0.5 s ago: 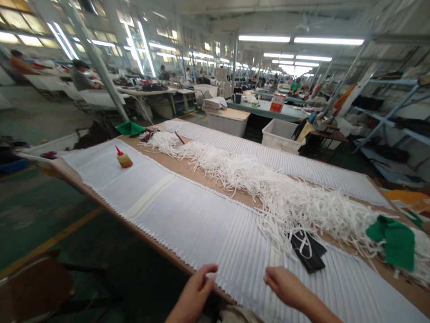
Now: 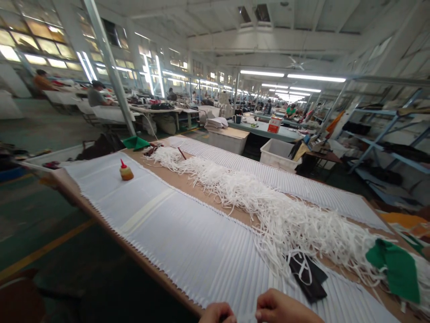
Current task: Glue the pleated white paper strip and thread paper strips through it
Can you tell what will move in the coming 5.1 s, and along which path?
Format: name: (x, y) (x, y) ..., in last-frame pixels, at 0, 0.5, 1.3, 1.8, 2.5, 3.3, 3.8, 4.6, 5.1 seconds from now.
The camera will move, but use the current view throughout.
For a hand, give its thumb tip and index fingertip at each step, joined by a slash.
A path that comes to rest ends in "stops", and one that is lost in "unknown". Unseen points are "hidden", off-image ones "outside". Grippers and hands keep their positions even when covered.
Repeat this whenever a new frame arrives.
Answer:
thin white strip: (247, 318) (237, 313) (225, 306) (228, 274) (228, 254) (225, 248) (224, 250) stops
right hand: (257, 321)/outside (263, 276)/(256, 272) (241, 287)/(246, 294) (245, 250)/(249, 252) (240, 229)/(244, 229) (238, 223)/(239, 223) (234, 223)/(238, 223) stops

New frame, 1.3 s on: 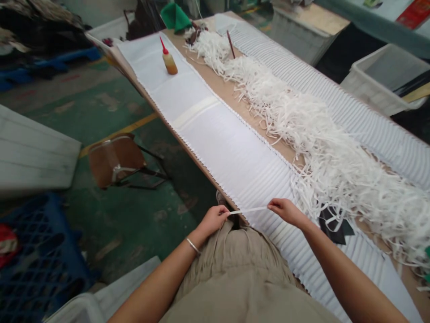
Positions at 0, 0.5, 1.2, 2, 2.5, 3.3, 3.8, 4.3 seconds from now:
thin white strip: (249, 210) (256, 191) (259, 177) (257, 171) stops
left hand: (231, 213)/(229, 218) (231, 204)/(229, 208) (234, 196)/(233, 199) (234, 193)/(235, 197) stops
right hand: (267, 207)/(269, 212) (278, 181)/(281, 185) (280, 162)/(284, 163) (278, 156)/(279, 155) (273, 154)/(278, 155) stops

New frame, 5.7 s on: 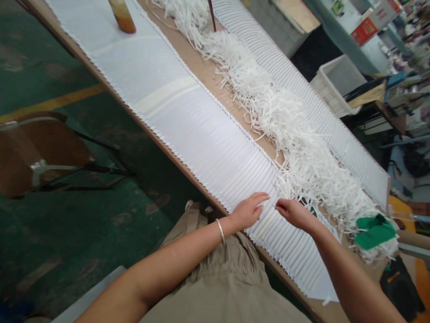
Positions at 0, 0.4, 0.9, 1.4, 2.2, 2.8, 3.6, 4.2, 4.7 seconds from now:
thin white strip: (273, 203) (251, 204) (242, 181) (242, 169) (239, 166) (238, 167) (239, 168) hidden hidden
left hand: (259, 209)/(267, 206) (237, 209)/(233, 214) (222, 197)/(220, 202) (220, 191)/(219, 194) (220, 189)/(219, 194) (218, 191)/(219, 195) (227, 194)/(228, 194) (236, 200)/(236, 204) (237, 197)/(237, 203)
right hand: (278, 208)/(279, 213) (267, 201)/(270, 206) (259, 169)/(262, 173) (259, 154)/(260, 156) (255, 150)/(257, 151) (255, 150)/(256, 151) (274, 185)/(276, 187) (260, 192)/(262, 195) (248, 190)/(250, 193)

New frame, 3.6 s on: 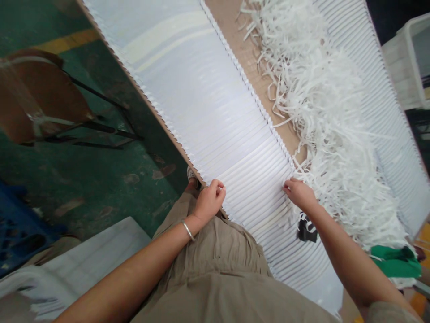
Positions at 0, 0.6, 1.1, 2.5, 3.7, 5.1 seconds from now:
thin white strip: hidden (245, 201) (239, 195) (243, 155) (240, 156) hidden
left hand: (222, 190)/(224, 190) (231, 202)/(231, 206) (232, 200)/(231, 205) (210, 178)/(210, 182) (209, 178)/(208, 182) (209, 182)/(206, 188)
right hand: (284, 189)/(286, 191) (264, 199)/(266, 203) (248, 194)/(251, 197) (272, 136)/(275, 138) (271, 135)/(272, 134) (266, 153)/(270, 154)

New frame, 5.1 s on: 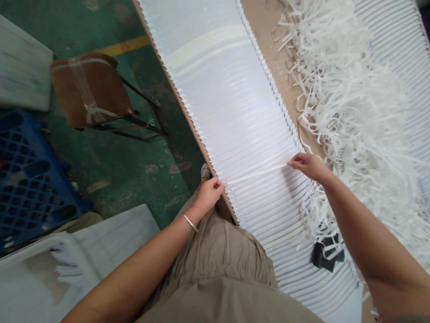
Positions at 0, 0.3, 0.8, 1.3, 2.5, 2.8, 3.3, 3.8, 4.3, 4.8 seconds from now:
thin white strip: (257, 173) (260, 162) (261, 158) (261, 156) (259, 156) (259, 154) (261, 153) hidden hidden hidden
thin white strip: hidden hidden hidden hidden hidden hidden hidden (294, 190) (279, 195) (256, 179)
left hand: (226, 185)/(223, 191) (225, 178)/(224, 183) (225, 176)/(224, 180) (225, 176)/(225, 180) (225, 176)/(224, 180) (225, 175)/(223, 179) (229, 176)/(229, 179) (282, 195)/(295, 187) (262, 200)/(261, 207) (234, 185)/(232, 193)
right hand: (288, 164)/(292, 166) (292, 148)/(295, 151) (294, 141)/(297, 143) (295, 137)/(296, 139) (290, 139)/(292, 141) (295, 135)/(296, 134) (318, 135)/(317, 137) (293, 199)/(294, 204) (299, 189)/(296, 188) (279, 173)/(281, 178)

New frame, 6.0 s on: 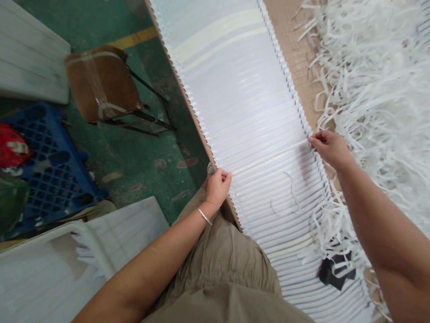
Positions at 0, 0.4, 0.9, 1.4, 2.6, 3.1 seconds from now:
thin white strip: hidden hidden hidden hidden (266, 167) (267, 153)
right hand: (309, 141)/(311, 143) (307, 139)/(309, 142) (303, 138)/(306, 140) (318, 129)/(319, 130) (301, 157)/(305, 160) (305, 137)/(308, 139)

